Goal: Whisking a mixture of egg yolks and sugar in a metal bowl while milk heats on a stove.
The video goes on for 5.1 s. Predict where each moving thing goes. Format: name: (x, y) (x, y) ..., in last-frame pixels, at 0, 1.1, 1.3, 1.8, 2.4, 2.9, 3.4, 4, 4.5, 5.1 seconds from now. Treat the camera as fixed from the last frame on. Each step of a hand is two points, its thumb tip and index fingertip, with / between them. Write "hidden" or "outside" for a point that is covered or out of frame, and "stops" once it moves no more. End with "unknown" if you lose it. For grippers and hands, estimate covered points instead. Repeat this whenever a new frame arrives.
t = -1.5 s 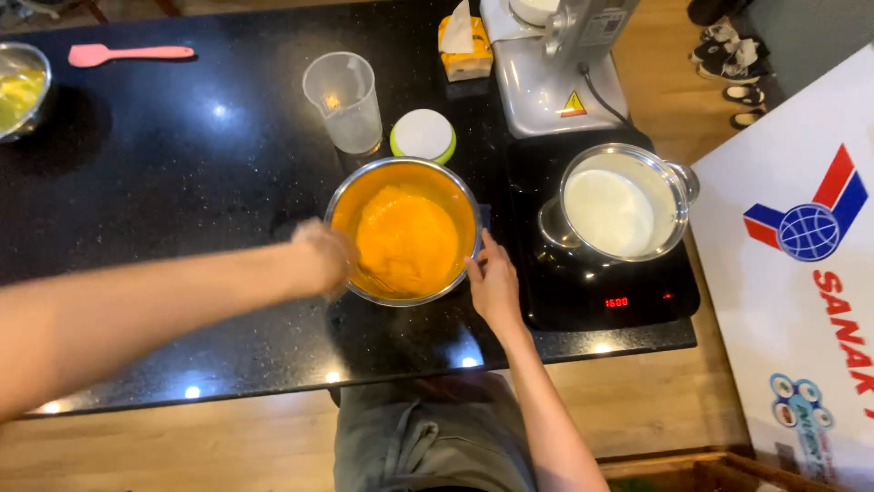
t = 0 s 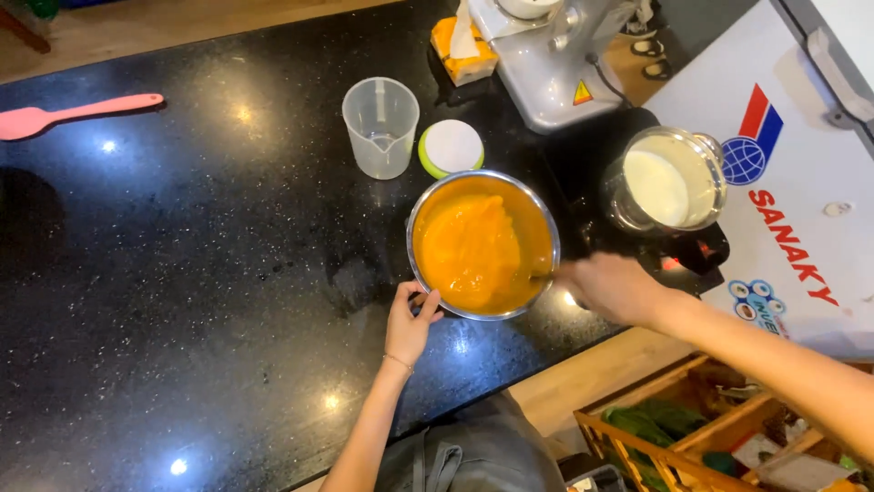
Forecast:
wire whisk with black handle: (533, 279) (533, 236) (535, 223) (544, 226) (526, 274) (530, 274) (523, 271) (552, 233) (552, 231) (531, 202)
left hand: (436, 295)/(427, 294) (444, 301)/(423, 286) (447, 300)/(422, 279) (448, 301)/(417, 273) (449, 303)/(417, 274) (444, 299)/(415, 272) (446, 300)/(418, 272) (450, 301)/(418, 272) (452, 303)/(421, 273) (448, 300)/(414, 271)
right hand: (564, 289)/(558, 284) (562, 245)/(546, 235) (562, 226)/(559, 220) (580, 233)/(580, 230) (564, 275)/(569, 277) (559, 273)/(552, 267) (550, 272)/(538, 269) (575, 231)/(576, 235) (582, 232)/(577, 237) (547, 200)/(550, 196)

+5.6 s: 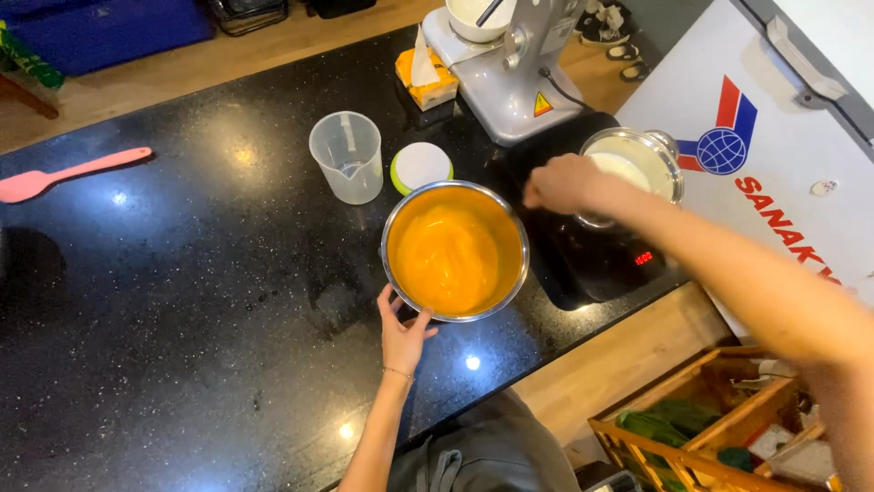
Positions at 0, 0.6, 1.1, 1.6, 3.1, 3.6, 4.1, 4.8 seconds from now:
metal mixing bowl of egg yolks: (455, 251) (457, 251) (458, 250) (459, 248) (447, 253) (462, 257) (471, 239) (471, 239)
wire whisk with black handle: (508, 213) (491, 232) (504, 211) (524, 206) (458, 241) (484, 261) (507, 227) (499, 259)
clear plastic measuring jug: (347, 156) (347, 156) (347, 156) (347, 156) (347, 156) (347, 156) (347, 156) (379, 166)
left hand: (428, 308)/(392, 284) (429, 309)/(393, 283) (430, 308)/(394, 283) (430, 308)/(393, 283) (434, 306)/(395, 271) (407, 269)/(397, 252) (393, 250)/(375, 233) (393, 198)/(336, 122)
right hand: (527, 205)/(530, 205) (515, 235)/(513, 230) (522, 204)/(527, 198) (549, 197)/(559, 208) (481, 238)/(477, 228) (519, 183)/(523, 228) (570, 173)/(557, 209) (547, 309)/(570, 298)

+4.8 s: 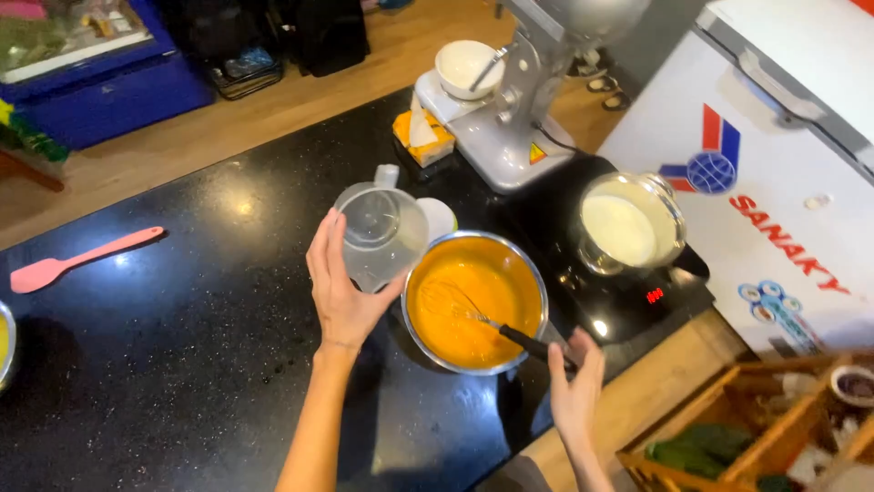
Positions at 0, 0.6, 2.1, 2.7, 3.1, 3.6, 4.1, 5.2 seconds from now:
metal mixing bowl of egg yolks: (474, 303) (474, 303) (474, 303) (474, 303) (474, 303) (474, 303) (470, 287) (461, 278)
wire whisk with black handle: (497, 327) (497, 327) (497, 327) (497, 327) (497, 327) (485, 307) (506, 268) (499, 286)
clear plastic measuring jug: (378, 235) outside outside outside (377, 383) (262, 307) (283, 290) (283, 290)
green and white kitchen scale: (436, 219) (436, 219) (436, 219) (436, 219) (436, 219) (436, 219) (436, 219) (419, 203)
left hand: (397, 270)/(337, 215) outside/(703, 485) unknown
right hand: (557, 347)/(577, 333) outside/(689, 474) outside outside (433, 456)/(439, 460) (520, 324)/(525, 308) (545, 229)/(541, 260) (540, 256)/(540, 290)

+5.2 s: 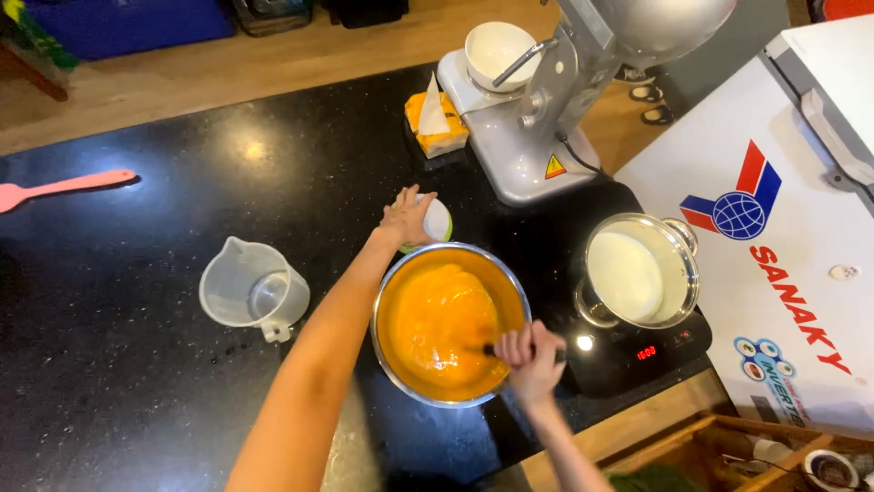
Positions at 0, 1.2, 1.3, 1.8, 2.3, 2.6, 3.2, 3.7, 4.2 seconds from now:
metal mixing bowl of egg yolks: (451, 325) (460, 330) (460, 331) (464, 323) (465, 327) (470, 327) (475, 347) (475, 347) (459, 319)
wire whisk with black handle: (488, 350) (486, 306) (507, 294) (503, 307) (498, 330) (521, 314) (531, 313) (501, 334) (502, 316)
green and white kitchen scale: (429, 223) (386, 219) stops
left hand: (438, 249)/(436, 191) (390, 304)/(389, 290) (392, 304)/(389, 291) (396, 301)/(393, 289) (398, 296)/(396, 283) (403, 294)/(400, 283) unknown
right hand: (540, 325)/(531, 360) (529, 234)/(522, 259) (514, 217)/(512, 239) (504, 233)/(513, 258) (526, 258)/(527, 292) (558, 255)/(553, 279) (596, 280)/(573, 312) (561, 287)/(545, 314) (572, 284)/(552, 307)

